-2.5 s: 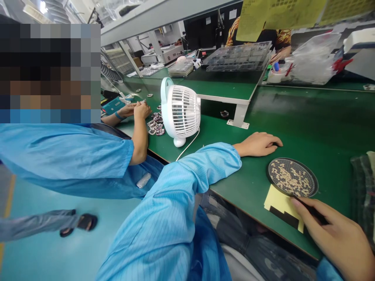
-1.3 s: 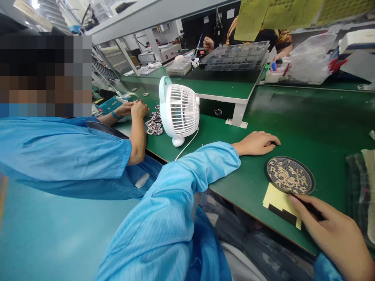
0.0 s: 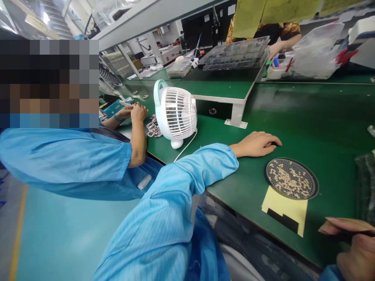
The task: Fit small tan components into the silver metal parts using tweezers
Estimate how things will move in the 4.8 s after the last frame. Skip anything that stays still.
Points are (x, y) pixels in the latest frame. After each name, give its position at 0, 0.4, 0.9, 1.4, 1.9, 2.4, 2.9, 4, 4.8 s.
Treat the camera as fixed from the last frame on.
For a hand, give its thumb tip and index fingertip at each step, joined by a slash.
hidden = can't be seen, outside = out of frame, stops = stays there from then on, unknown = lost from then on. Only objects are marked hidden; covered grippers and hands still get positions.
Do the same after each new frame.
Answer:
black tweezers: hidden hidden hidden outside (374, 232) (355, 238) (351, 221) outside (351, 230)
silver-white metal housing: hidden (370, 127) (370, 127) (370, 127) (370, 127) (370, 127) (338, 124) (282, 194) (282, 195)
left hand: (275, 145)/(281, 145) (275, 145)/(281, 145) (275, 145)/(281, 145) (275, 144)/(280, 144) (275, 144)/(279, 145) (322, 136)/(324, 129) (336, 133)/(331, 122) (284, 209)/(292, 196) (287, 197)/(287, 192)

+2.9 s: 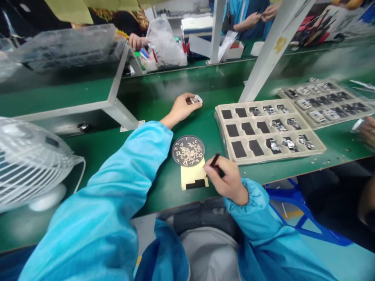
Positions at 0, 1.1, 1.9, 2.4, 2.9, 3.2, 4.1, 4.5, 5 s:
black tweezers: (213, 163) (219, 164) (211, 171) (211, 173) (210, 174) (214, 174) (212, 175) (228, 164) (294, 116)
silver-white metal housing: (196, 100) (184, 173) (185, 173) (185, 173) (185, 172) (184, 170) (183, 165) (183, 165) (181, 171)
left hand: (199, 106)/(195, 99) (190, 182)/(192, 168) (189, 171)/(190, 166) (189, 172)/(190, 165) (189, 172)/(190, 165) (189, 171)/(192, 162) (184, 160)/(189, 154) (185, 167)/(185, 154) (187, 164)/(186, 163)
right hand: (206, 169)/(206, 171) (210, 167)/(210, 165) (199, 173)/(199, 171) (199, 174)/(197, 172) (198, 175)/(197, 172) (200, 177)/(201, 172) (201, 176)/(203, 173) (220, 161)/(224, 163) (284, 120)/(287, 122)

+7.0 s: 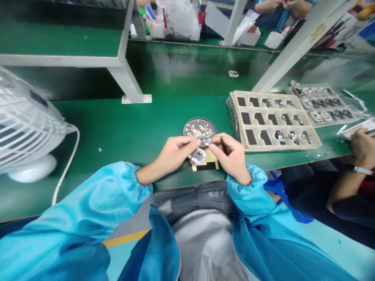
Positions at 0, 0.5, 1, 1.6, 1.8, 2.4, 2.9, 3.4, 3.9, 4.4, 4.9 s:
black tweezers: (223, 146) (223, 149) (225, 145) (224, 143) (220, 145) (225, 143) (221, 147) (218, 138) (224, 138) (231, 146) (238, 146)
silver-white metal housing: (198, 155) (200, 144) (203, 142) (204, 144) (205, 146) (205, 146) (201, 145) (199, 140) (171, 102) (166, 96) (160, 89)
silver-white metal housing: (233, 74) (233, 74) (233, 74) (233, 74) (233, 74) (233, 74) (233, 74) (233, 74) (233, 74) (233, 74) (216, 76)
small circuit module: (204, 141) (203, 148) (204, 145) (204, 146) (205, 147) (205, 147) (201, 147) (198, 142) (173, 101) (167, 95) (161, 89)
left hand: (205, 142)/(205, 149) (198, 135)/(204, 136) (203, 147)/(205, 134) (207, 152)/(207, 136) (208, 151)/(209, 140) (204, 149)/(205, 144) (199, 148)/(205, 144) (193, 141)/(198, 132) (170, 102)/(169, 94) (210, 83)/(209, 68) (206, 88)/(206, 79)
right hand: (210, 145)/(210, 143) (204, 152)/(207, 155) (207, 148)/(209, 150) (204, 150)/(211, 141) (201, 153)/(209, 147) (202, 152)/(210, 149) (205, 148)/(205, 146) (206, 140)/(208, 141) (215, 138)/(215, 139) (224, 148)/(220, 150) (229, 147)/(223, 153)

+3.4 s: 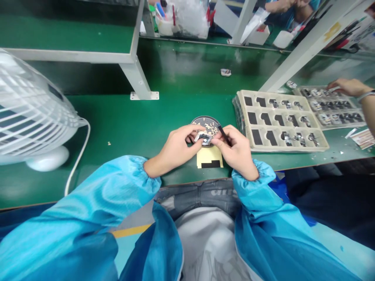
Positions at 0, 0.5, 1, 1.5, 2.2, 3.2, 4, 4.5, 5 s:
black tweezers: (224, 136) (230, 137) (237, 144) (244, 144) (229, 145) (239, 153) (243, 151) (311, 94) (295, 96)
silver-white metal housing: (204, 138) (177, 99) (172, 93) (167, 87) stops
silver-white metal housing: (226, 73) (226, 73) (226, 73) (213, 77) (206, 142) (207, 145) (207, 140) stops
small circuit module: (204, 139) (180, 99) (174, 92) (169, 86) stops
left hand: (199, 139)/(204, 130) (176, 99)/(176, 92) (216, 81)/(216, 66) (212, 86)/(212, 77) (213, 140)/(210, 134) (211, 145)/(210, 138) (210, 135)/(209, 130) (210, 138)/(204, 127) (211, 137)/(206, 133)
right hand: (212, 138)/(214, 139) (222, 136)/(222, 137) (230, 146)/(226, 148) (235, 146)/(229, 151) (218, 150)/(219, 151) (222, 151)/(221, 149) (226, 152)/(227, 150) (299, 102)/(298, 103) (286, 105)/(290, 105)

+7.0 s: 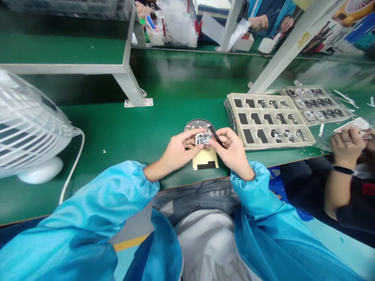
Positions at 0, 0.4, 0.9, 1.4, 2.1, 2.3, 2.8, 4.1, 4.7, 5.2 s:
black tweezers: (216, 137) (216, 137) (217, 135) (217, 133) (215, 136) (214, 136) (213, 136) (213, 140) (213, 131) (220, 143)
silver-white metal housing: (203, 138) (202, 140) (203, 139) (204, 141) (203, 141) (203, 141) (202, 141) (197, 139) (174, 113) (167, 86)
small circuit module: (204, 140) (203, 141) (203, 141) (204, 142) (203, 141) (203, 142) (202, 142) (197, 140) (174, 113) (167, 86)
left hand: (206, 147)/(205, 131) (207, 147)/(206, 132) (206, 146)/(206, 132) (209, 148)/(208, 134) (207, 145)/(208, 134) (206, 144)/(207, 136) (203, 142)/(206, 136) (197, 140)/(203, 135) (175, 112)/(174, 104) (179, 114)/(178, 109)
right hand: (207, 141)/(215, 137) (207, 141)/(214, 137) (206, 142)/(214, 136) (206, 143)/(210, 137) (204, 144)/(208, 141) (204, 143)/(208, 141) (204, 141)/(208, 141) (203, 141)/(202, 139) (208, 135)/(210, 136) (213, 144)/(213, 144)

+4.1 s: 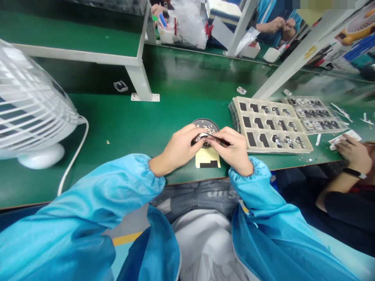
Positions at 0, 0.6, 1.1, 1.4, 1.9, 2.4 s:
black tweezers: (219, 140) (218, 131) (224, 144) (221, 142) (220, 144) (223, 153)
silver-white metal housing: (204, 137) (181, 110) (176, 83) stops
small circuit module: (204, 138) (181, 110) (176, 83) stops
left hand: (203, 138)/(209, 134) (182, 109)/(181, 102) (187, 111)/(185, 107) (196, 278)/(196, 259) outside/(199, 262) (224, 232)/(222, 223)
right hand: (209, 139)/(207, 138) (212, 135)/(214, 136) (217, 143)/(217, 144) (216, 144)/(216, 144) (214, 147)/(214, 142) (217, 156)/(216, 154)

